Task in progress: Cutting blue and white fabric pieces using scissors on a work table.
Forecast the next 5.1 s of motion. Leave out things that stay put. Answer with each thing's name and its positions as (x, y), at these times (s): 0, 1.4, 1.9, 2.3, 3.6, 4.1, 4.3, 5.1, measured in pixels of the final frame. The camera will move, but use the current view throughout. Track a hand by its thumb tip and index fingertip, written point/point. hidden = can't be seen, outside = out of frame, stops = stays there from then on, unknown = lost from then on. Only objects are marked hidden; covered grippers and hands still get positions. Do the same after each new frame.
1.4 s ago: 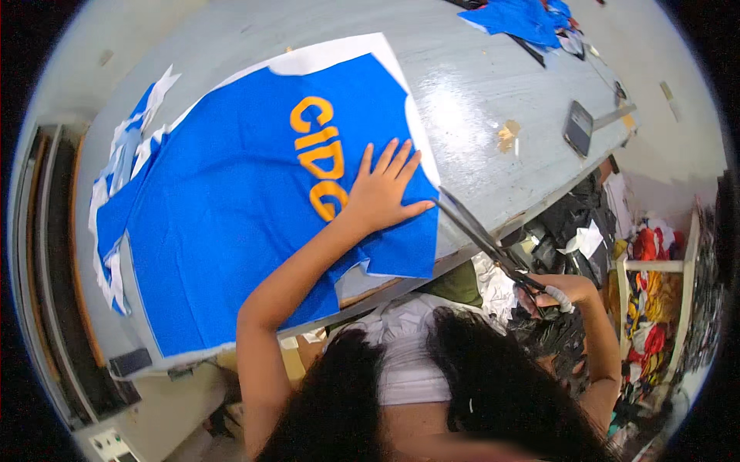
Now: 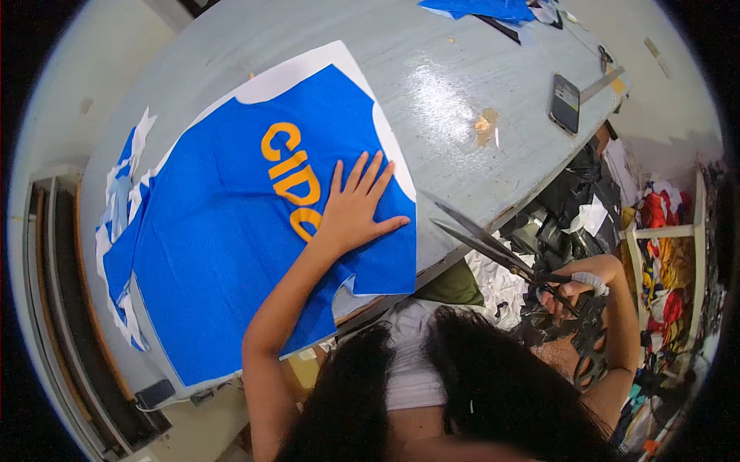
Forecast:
large black tailor scissors: (518, 264) (470, 253) (457, 258) (438, 241) (408, 225) (399, 205) (399, 200) (386, 182)
blue fabric panel with CIDG lettering: (264, 214) (242, 240) (240, 239) (240, 240) hidden (225, 246) (227, 246) (234, 247)
left hand: (405, 220)/(389, 164) (409, 219)/(378, 156) (395, 206)/(375, 151) (394, 209)/(368, 150) unknown
right hand: (563, 293)/(548, 304) (478, 292)/(494, 294) (462, 298)/(476, 303) (435, 271)/(455, 283) (396, 252)/(423, 272) (381, 225)/(403, 253) (380, 223)/(403, 248) (368, 200)/(395, 237)

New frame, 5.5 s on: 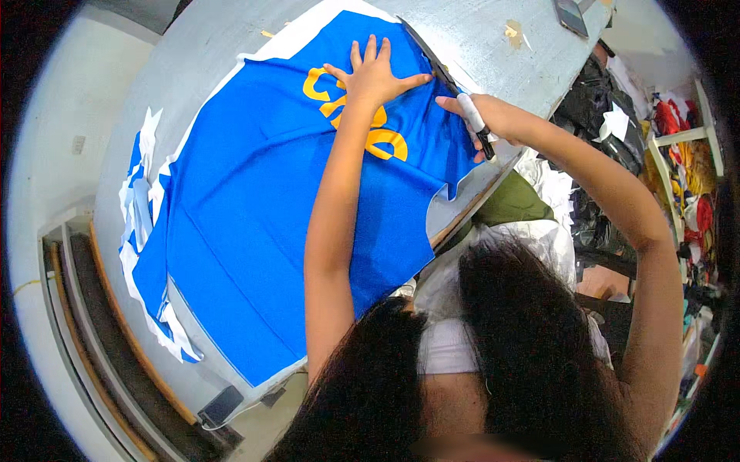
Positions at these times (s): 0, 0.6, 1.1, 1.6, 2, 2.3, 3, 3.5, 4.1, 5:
large black tailor scissors: (449, 81) (545, 113) (613, 103) (565, 86) (533, 117) (533, 95) (530, 103) (523, 135) (518, 135) (507, 122)
blue fabric panel with CIDG lettering: (301, 182) (283, 182) (290, 181) (303, 185) (320, 201) (306, 193) (317, 184) (316, 185) (305, 185) hidden
curved white fabric offcut: hidden (522, 84) (555, 107) hidden hidden hidden hidden hidden hidden hidden
left hand: (428, 83)/(383, 39) (413, 58)/(390, 38) (552, 98)/(535, 68) (464, 142)/(448, 103) (473, 193)/(464, 183) (393, 63)/(358, 56) (450, 88)/(414, 53) stops
right hand: (437, 99)/(455, 124) (535, 118)/(527, 137) (595, 124)/(586, 131) (573, 108)/(561, 120) (543, 144)/(533, 151) (548, 138)/(536, 140) (548, 120)/(553, 144) (551, 165)/(565, 188) (534, 175)/(545, 183) (518, 157)/(531, 160)

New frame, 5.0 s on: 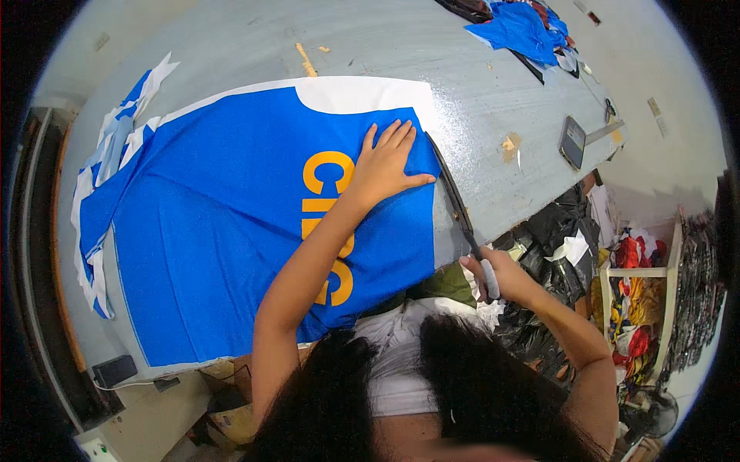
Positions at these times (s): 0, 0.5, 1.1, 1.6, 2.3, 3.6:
large black tailor scissors: (466, 225) (461, 206) (457, 199) (451, 184) (439, 153) (511, 245)
triangular white fabric offcut: hidden hidden hidden hidden (421, 97) (517, 193)
right hand: (462, 260)/(473, 265) (457, 237)/(470, 258) (452, 230)/(466, 251) (446, 209)/(465, 241) (432, 170)/(435, 198) (486, 231)/(469, 239)

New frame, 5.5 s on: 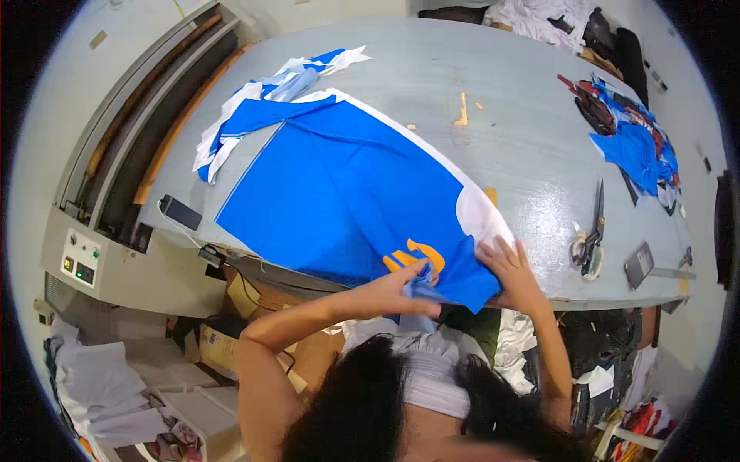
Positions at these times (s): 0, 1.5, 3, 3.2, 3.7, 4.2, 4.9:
blue fabric panel with CIDG lettering: (353, 196) (398, 35) (438, 172) (463, 188) (417, 181) (420, 190) (409, 177)
left hand: (434, 301)/(433, 287) outside (426, 113)/(413, 97) (469, 135)/(465, 116) (374, 168)/(359, 142) (374, 138)/(360, 116) (361, 133)/(348, 118)

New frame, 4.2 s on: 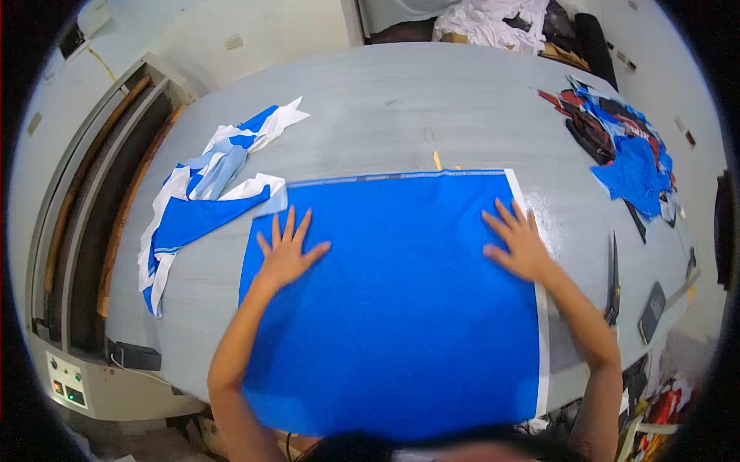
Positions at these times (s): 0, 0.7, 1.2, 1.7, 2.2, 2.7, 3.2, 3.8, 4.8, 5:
large black tailor scissors: (614, 295) (614, 295) (614, 295) (606, 308) (581, 417) (530, 444) (530, 432) (531, 436) (521, 417) (524, 418)
blue fabric panel with CIDG lettering: (399, 306) (381, 290) (390, 286) (401, 306) (394, 307) (392, 303) (386, 307) stops
left hand: (328, 242)/(306, 208) (310, 237)/(291, 214) (409, 326)/(419, 298) (492, 377)/(506, 350) (490, 390)/(501, 359) (490, 390)/(501, 354) (488, 393)/(489, 341) (487, 397)/(485, 337) stops
right hand: (488, 243)/(490, 207) (489, 279)/(487, 242) (568, 312)/(577, 290) (596, 343)/(606, 338) (569, 456)/(573, 449) outside outside outside (510, 457)/(522, 453) (513, 458)/(523, 458)

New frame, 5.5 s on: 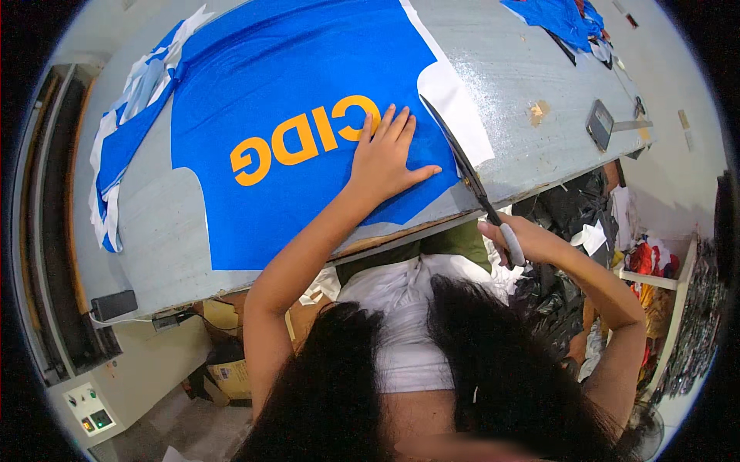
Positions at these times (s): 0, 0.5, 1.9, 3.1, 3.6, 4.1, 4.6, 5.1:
large black tailor scissors: (478, 188) (474, 187) (451, 166) (503, 170) (518, 160) (509, 149) (489, 138) (484, 139)
blue fabric panel with CIDG lettering: (306, 110) (307, 110) (311, 110) (322, 108) (325, 146) (316, 142) (311, 138) (306, 141)
left hand: (436, 172)/(411, 118) (436, 176)/(410, 118) (398, 140)/(386, 85) (325, 141)/(292, 117) (327, 46)/(309, 33) (371, 67)/(373, 60) (426, 119)/(412, 67) (423, 119)/(409, 66)
right hand: (479, 225)/(490, 238) (473, 222)/(492, 235) (446, 184)/(465, 231) (507, 190)/(523, 225) (533, 192)/(550, 212) (525, 190)/(531, 189) (509, 172)/(519, 185) (499, 174)/(518, 188)

